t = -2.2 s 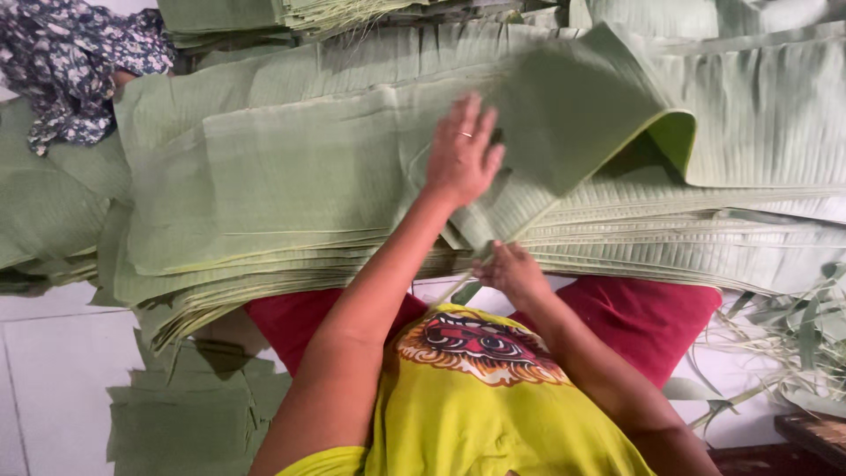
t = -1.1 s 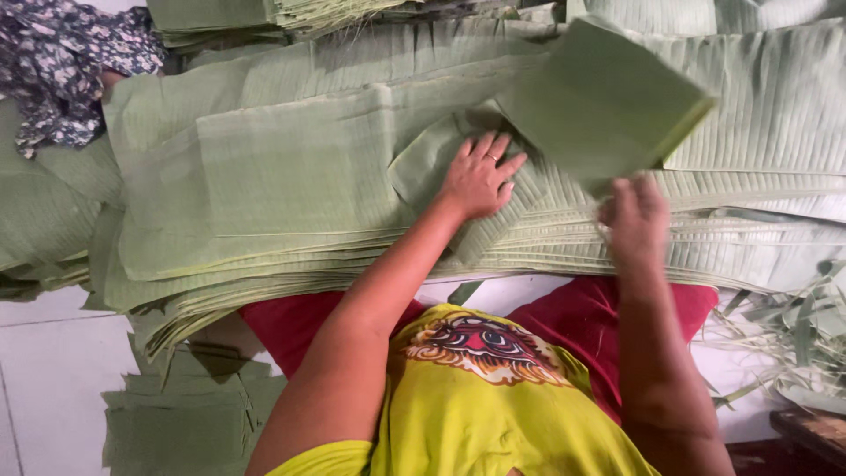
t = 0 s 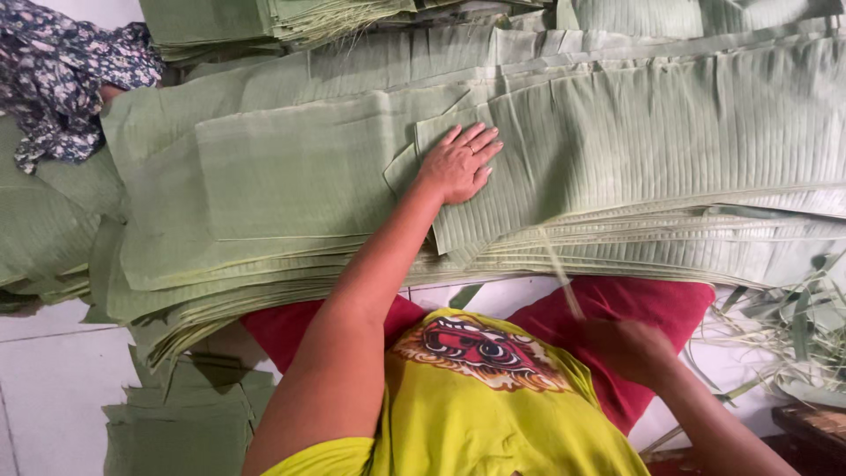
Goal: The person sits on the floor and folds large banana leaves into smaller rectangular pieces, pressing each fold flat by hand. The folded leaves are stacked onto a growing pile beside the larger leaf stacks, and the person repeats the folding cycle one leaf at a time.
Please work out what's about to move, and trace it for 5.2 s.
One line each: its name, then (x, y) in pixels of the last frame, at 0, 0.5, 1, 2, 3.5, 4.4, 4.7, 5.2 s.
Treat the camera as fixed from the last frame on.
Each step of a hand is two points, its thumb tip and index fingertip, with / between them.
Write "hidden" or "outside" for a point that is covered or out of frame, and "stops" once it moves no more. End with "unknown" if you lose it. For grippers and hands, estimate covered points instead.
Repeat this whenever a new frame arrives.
long green banana leaf: (628, 139) (630, 137) (759, 153) (633, 151) (686, 144) (631, 112) (636, 108) (662, 130)
left hand: (486, 172)/(498, 143) (507, 194)/(523, 178) (522, 195)/(522, 148) (494, 177)/(506, 147) (516, 163)/(515, 126) (503, 179)/(506, 143) (518, 202)/(532, 184) (515, 191)/(521, 148)
right hand: (576, 334)/(573, 329) (571, 206)/(568, 214) (768, 202)/(752, 204) (483, 314)/(489, 312) (627, 249)/(635, 254) (634, 312)/(633, 292) (584, 216)/(570, 217) (631, 252)/(627, 257)

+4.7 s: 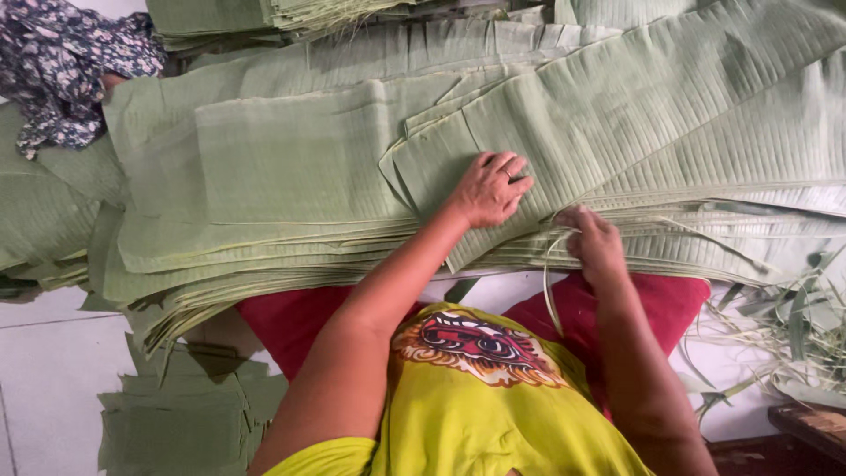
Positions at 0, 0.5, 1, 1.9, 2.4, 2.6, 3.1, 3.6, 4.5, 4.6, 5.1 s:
long green banana leaf: (634, 106) (659, 126) (568, 122) (572, 116) (564, 171) (535, 144) (531, 147) (565, 127) (493, 186) (493, 188) (503, 170)
left hand: (516, 198)/(530, 181) (513, 187)/(519, 145) (500, 172)/(506, 140) (511, 193)/(520, 174) (501, 136)/(497, 100) (501, 170)/(511, 139) (499, 176)/(508, 143) (516, 195)/(527, 172) (511, 178)/(515, 141) (511, 179)/(515, 142) (512, 183)/(514, 160)
right hand: (582, 214)/(568, 214) (627, 248)/(623, 253) (473, 276)/(472, 279) (559, 187)/(557, 189) (535, 284)/(526, 282) (477, 264)/(477, 274) (619, 260)/(614, 247) (569, 188)/(563, 192) (557, 319)/(566, 301) (569, 312)/(583, 296) (534, 158)/(543, 149)

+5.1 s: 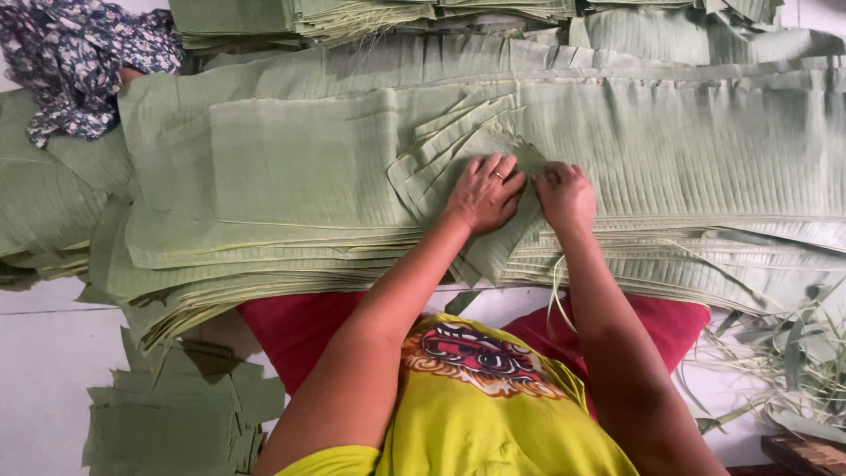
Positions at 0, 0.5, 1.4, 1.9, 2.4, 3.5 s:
stack of rectangular banana leaf pieces: (460, 178) (460, 178) (489, 223) (572, 200) (497, 201) (423, 133)
left hand: (517, 199)/(520, 175) (518, 194)/(519, 164) (449, 241)/(437, 236) (460, 230)/(460, 207) (454, 206)/(455, 194) (373, 212)/(364, 181)
right hand: (540, 175)/(550, 167) (767, 281)/(829, 275) (540, 223)/(532, 219) (548, 226)/(545, 212) (537, 221)/(541, 210) (512, 213)/(511, 206)

